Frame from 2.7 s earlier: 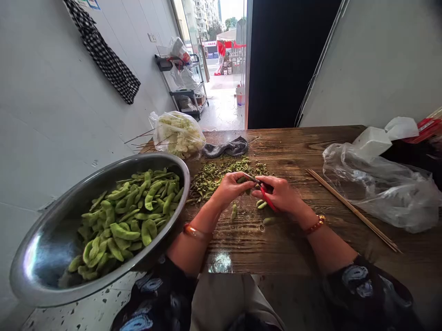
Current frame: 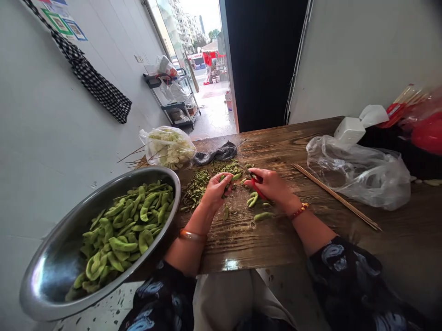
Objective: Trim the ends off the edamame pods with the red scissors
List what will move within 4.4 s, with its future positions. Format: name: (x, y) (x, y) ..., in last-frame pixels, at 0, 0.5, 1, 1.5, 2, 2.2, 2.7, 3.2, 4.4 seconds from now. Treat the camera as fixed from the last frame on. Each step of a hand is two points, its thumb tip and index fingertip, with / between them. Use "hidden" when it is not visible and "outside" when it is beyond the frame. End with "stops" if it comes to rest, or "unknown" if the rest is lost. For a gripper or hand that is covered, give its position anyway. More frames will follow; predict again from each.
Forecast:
red-handled scissors: (253, 181) (258, 174) (257, 172) (254, 174) (251, 181) (251, 184) (251, 189) stops
handful of green edamame pods: (225, 181) (163, 170) hidden hidden hidden hidden hidden hidden hidden
small green edamame pod: (227, 211) (227, 211) (226, 214) (234, 188) (235, 179) (238, 183) stops
left hand: (235, 175)/(233, 177) (181, 169)/(177, 171) (224, 212)/(219, 215) (239, 193)/(235, 191) (236, 178)/(236, 178) (240, 181)/(239, 182) stops
right hand: (245, 183)/(247, 173) (251, 176)/(253, 166) (250, 176)/(252, 167) (247, 177)/(249, 167) (243, 189)/(244, 176) (242, 192)/(243, 178) stops

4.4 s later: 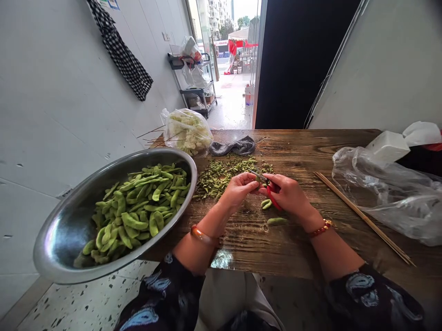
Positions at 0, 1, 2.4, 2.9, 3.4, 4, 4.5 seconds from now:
red-handled scissors: (268, 188) (289, 172) (273, 183) (269, 187) (268, 188) (269, 188) (270, 183)
green edamame pod: hidden (256, 187) (250, 180) (251, 182) (250, 181) (249, 180) (248, 175)
left hand: (263, 183)/(260, 182) (262, 191)/(264, 191) (257, 176)/(251, 178) (265, 183)/(258, 185) (263, 183)/(258, 185) (260, 180)/(253, 183) (250, 172)/(246, 175)
right hand: (260, 191)/(261, 177) (278, 171)/(279, 164) (263, 189)/(265, 176) (260, 193)/(260, 179) (259, 193)/(259, 183) (262, 192)/(262, 185) (260, 191)/(262, 176)

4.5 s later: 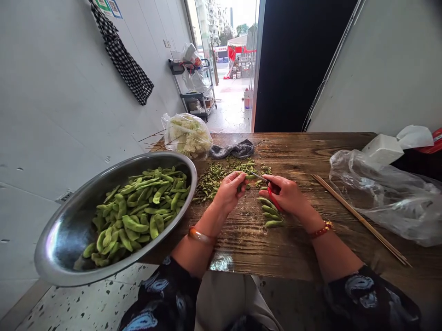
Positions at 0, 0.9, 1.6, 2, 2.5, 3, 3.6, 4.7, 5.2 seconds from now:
red-handled scissors: (269, 186) (266, 190) (266, 189) (283, 177) (280, 177) (274, 183) (267, 187) (266, 192) (265, 192)
green edamame pod: hidden hidden hidden (254, 187) (252, 186) (245, 178) (248, 183) stops
long green edamame pod: hidden hidden hidden (272, 189) (266, 185) (257, 172) (255, 192) (255, 194) (254, 197)
left hand: (249, 175)/(245, 178) (250, 177)/(245, 182) (249, 177)/(246, 181) (265, 192)/(262, 191) (261, 191)/(257, 190) (257, 179)/(250, 182) (262, 184)/(260, 182) (261, 184)/(261, 185) (261, 185)/(260, 188)
right hand: (259, 193)/(261, 179) (259, 195)/(259, 184) (259, 194)/(260, 183) (272, 177)/(273, 169) (271, 178)/(272, 169) (265, 184)/(266, 173) (259, 193)/(260, 181) (258, 197)/(257, 183) (259, 198)/(259, 193)

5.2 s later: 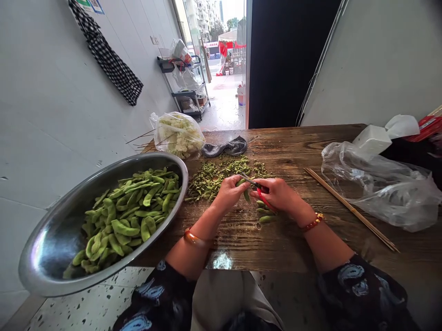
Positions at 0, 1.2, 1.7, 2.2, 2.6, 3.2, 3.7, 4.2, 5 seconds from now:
red-handled scissors: (258, 188) (262, 181) (261, 182) (260, 186) (276, 173) (273, 173) (266, 181) (261, 184) (259, 188)
long green edamame pod: (247, 194) (239, 173) (243, 176) (242, 176) (238, 180) hidden hidden hidden hidden
green edamame pod: hidden hidden hidden hidden (265, 204) (259, 195) (242, 170) (240, 170) (240, 181)
left hand: (253, 182)/(252, 185) (235, 169)/(231, 173) (240, 171)/(237, 176) (239, 170)/(235, 174) (250, 179)/(243, 181) (261, 199)/(260, 197) (242, 174)/(237, 172) (240, 173)/(234, 173) (253, 181)/(250, 182)
right hand: (251, 195)/(252, 190) (252, 187)/(255, 175) (251, 188)/(253, 175) (252, 189)/(253, 181) (265, 171)/(265, 166) (263, 173)/(263, 166) (256, 185)/(257, 175) (253, 190)/(254, 179) (250, 196)/(251, 180)

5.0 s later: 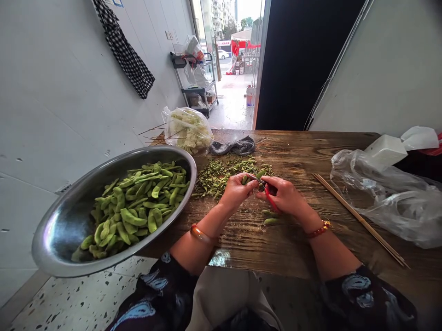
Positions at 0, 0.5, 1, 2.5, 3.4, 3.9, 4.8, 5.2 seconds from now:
red-handled scissors: (267, 188) (265, 188) (267, 190) (266, 186) (277, 178) (276, 179) (267, 188) (269, 187)
green edamame pod: (269, 212) (269, 212) (269, 212) (269, 212) (267, 204) (253, 182) (250, 179) (248, 177)
left hand: (262, 181)/(258, 182) (261, 181)/(256, 184) (259, 184)/(256, 185) (258, 179)/(252, 179) (272, 211)/(271, 209) (262, 182)/(256, 182) (262, 181)/(257, 184) (256, 176)/(249, 176)
right hand: (257, 196)/(258, 181) (258, 195)/(258, 187) (260, 196)/(263, 197) (257, 193)/(258, 181) (268, 179)/(269, 170) (267, 181)/(268, 171) (259, 193)/(259, 182) (260, 190)/(261, 181)

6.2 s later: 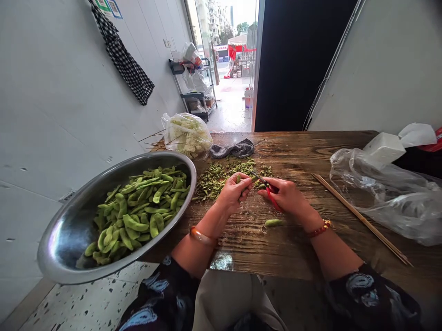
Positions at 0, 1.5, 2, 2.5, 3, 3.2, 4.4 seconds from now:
red-handled scissors: (267, 188) hidden hidden (296, 171) (269, 188) (266, 191) (266, 195)
green edamame pod: hidden hidden (276, 180) (253, 188) (252, 189) (253, 189) (248, 193)
left hand: (254, 179)/(248, 181) (239, 182)/(239, 177) (278, 186)/(276, 188) (263, 191)/(258, 190) (256, 181)/(255, 181) (260, 186)/(259, 186) (256, 190)/(256, 192)

